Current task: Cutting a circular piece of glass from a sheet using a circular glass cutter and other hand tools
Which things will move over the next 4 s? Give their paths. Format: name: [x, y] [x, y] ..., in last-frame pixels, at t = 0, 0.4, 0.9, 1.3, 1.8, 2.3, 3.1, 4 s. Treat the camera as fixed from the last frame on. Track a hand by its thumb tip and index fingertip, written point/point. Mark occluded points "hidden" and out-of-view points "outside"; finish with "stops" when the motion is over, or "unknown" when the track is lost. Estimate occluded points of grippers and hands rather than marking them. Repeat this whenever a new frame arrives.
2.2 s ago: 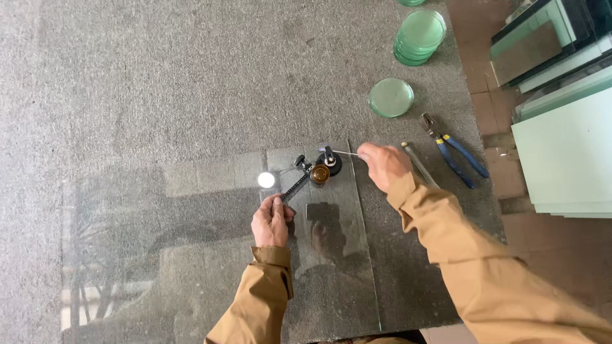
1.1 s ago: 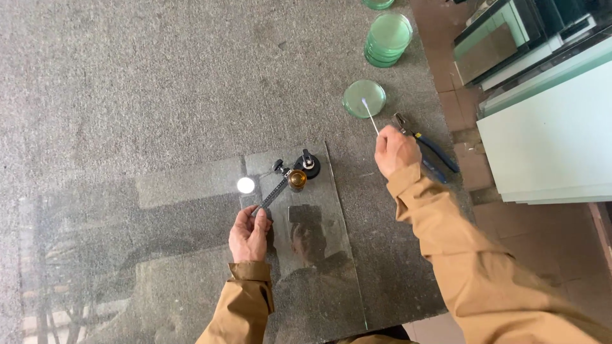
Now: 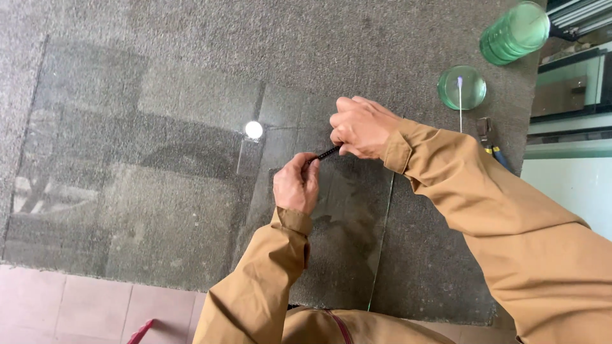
black circular glass cutter with amber cap: [337, 148] [332, 150] [377, 112] [399, 117] [403, 132] [402, 149] [385, 164] [364, 147]
left hand: [317, 160]/[318, 156] [307, 166]/[305, 155] [246, 161]/[212, 150] [253, 158]/[215, 147] [256, 157]/[215, 147] [259, 159]/[215, 145] [264, 163]/[217, 147] [264, 162]/[219, 145]
right hand: [333, 154]/[347, 147] [330, 151]/[343, 144] [360, 95]/[389, 89] [406, 99]/[428, 109] [418, 121]/[432, 145] [414, 158]/[439, 188] [386, 184]/[393, 203] [344, 159]/[338, 182]

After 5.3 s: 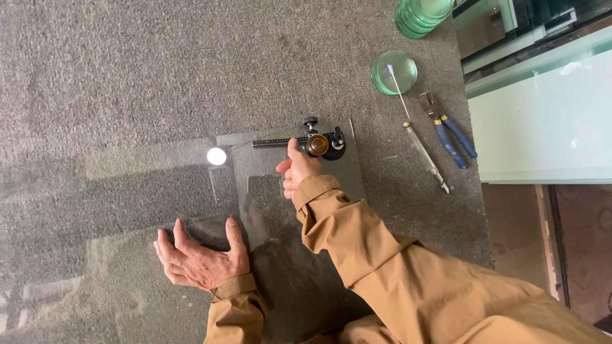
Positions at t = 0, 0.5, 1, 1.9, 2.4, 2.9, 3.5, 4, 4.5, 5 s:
black circular glass cutter with amber cap: [313, 143] [309, 134] [315, 124] [323, 123] [331, 118] [343, 119] [352, 122] [356, 130] [340, 139] [330, 149]
left hand: [231, 220]/[177, 222] [234, 219]/[180, 220] [236, 217]/[184, 220] [236, 218]/[180, 221] [235, 219]/[180, 221] [235, 219]/[180, 220] [235, 218]/[179, 221] [238, 218]/[183, 219] [347, 163]/[322, 125] [334, 157]/[324, 144]
right hand: [291, 138]/[281, 169] [297, 123]/[265, 149] [310, 110]/[268, 126] [309, 114]/[328, 92] [325, 104]/[346, 82] [343, 103]/[369, 88] [362, 112]/[385, 102] [364, 120]/[395, 114] [329, 142]/[331, 132] [322, 151]/[328, 134]

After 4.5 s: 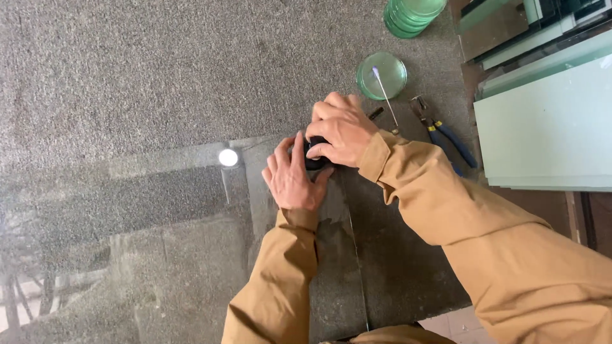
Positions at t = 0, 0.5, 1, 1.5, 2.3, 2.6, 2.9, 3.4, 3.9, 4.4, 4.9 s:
black circular glass cutter with amber cap: [320, 148] [313, 158] [295, 189] [213, 221] [211, 220] [288, 238] [349, 262] [345, 218] [349, 208] [336, 186] [332, 183]
pen-style glass cutter with brass end: [396, 133] [396, 133] [416, 167] [356, 184] [400, 181] [409, 186] stops
left hand: [330, 173]/[300, 134] [318, 166]/[307, 153] [303, 207]/[290, 202] [225, 236]/[215, 234] [214, 238]/[221, 236] [290, 264]/[282, 255] [345, 290]/[341, 273] [332, 235]/[326, 202] [332, 231]/[312, 198] [328, 212]/[310, 191] [321, 208]/[307, 190]
right hand: [307, 151]/[311, 140] [303, 160]/[309, 142] [413, 183]/[429, 174] [369, 196]/[370, 186] [405, 196]/[412, 190] [402, 218]/[404, 210] [377, 230]/[372, 243] [386, 207]/[378, 209] [383, 185]/[379, 187] [339, 141]/[352, 150] [331, 139]/[330, 139]

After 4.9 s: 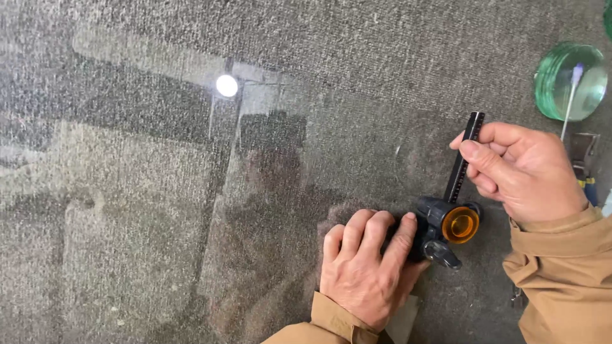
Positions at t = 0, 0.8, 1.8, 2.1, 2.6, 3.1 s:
black circular glass cutter with amber cap: [447, 217] [450, 219] [445, 261] [459, 245] [440, 250] [447, 272]
left hand: [431, 258]/[411, 216] [427, 254]/[415, 215] [406, 253]/[402, 213] [406, 260]/[403, 214] [414, 261]/[408, 214] [416, 257]/[399, 218]
right hand: [462, 147]/[451, 143] [464, 151]/[462, 160] [492, 273]/[507, 261] [497, 280]/[499, 258] [439, 275]/[455, 256] [397, 237]/[428, 244]

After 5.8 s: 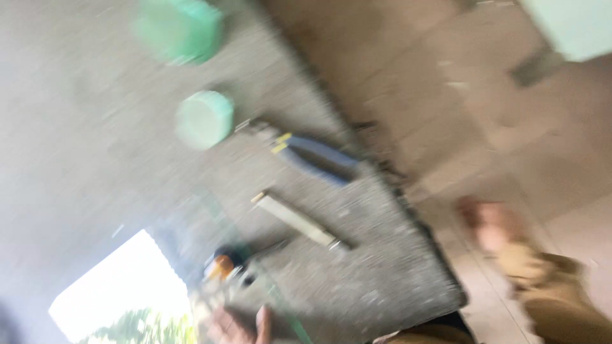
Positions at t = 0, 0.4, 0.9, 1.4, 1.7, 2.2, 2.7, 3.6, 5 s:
long cotton swab with purple tip: hidden [269, 238] [208, 254] [189, 301] [210, 272] [252, 279] [241, 303] [231, 135] [231, 135]
left hand: [266, 311]/[214, 301] [190, 294]/[165, 302] [176, 287]/[153, 295] [170, 290]/[149, 297] [174, 287]/[147, 298] [172, 288]/[147, 298] [163, 297]/[143, 303] [172, 285]/[145, 296] [174, 284]/[148, 297]
right hand: [462, 210]/[458, 206] [321, 224]/[315, 218] [234, 225]/[243, 228] [237, 295]/[238, 298] [246, 276]/[244, 277] [288, 272]/[288, 278] [291, 312]/[295, 312] [254, 257]/[260, 243] [257, 260]/[263, 247]

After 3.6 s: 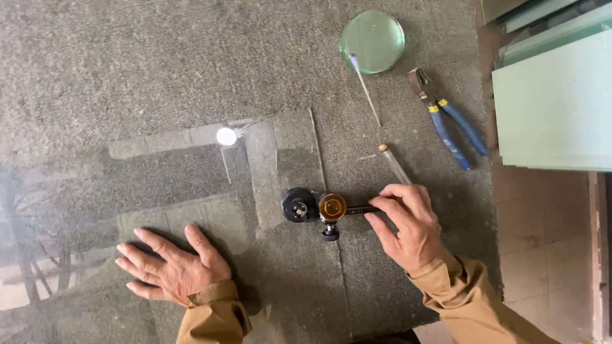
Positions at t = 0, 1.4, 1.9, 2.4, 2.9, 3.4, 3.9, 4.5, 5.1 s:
black circular glass cutter with amber cap: [331, 208] [335, 207] [333, 196] [330, 216] [301, 240] [297, 266] [295, 213] [294, 191] [354, 180]
right hand: [369, 213]/[374, 202] [379, 216]/[385, 205] [364, 208]/[375, 218] [366, 218]/[371, 219] [315, 277]/[326, 281] [296, 243]/[275, 249] [259, 263]/[270, 265] [246, 192]/[245, 143] [364, 178]/[404, 160]

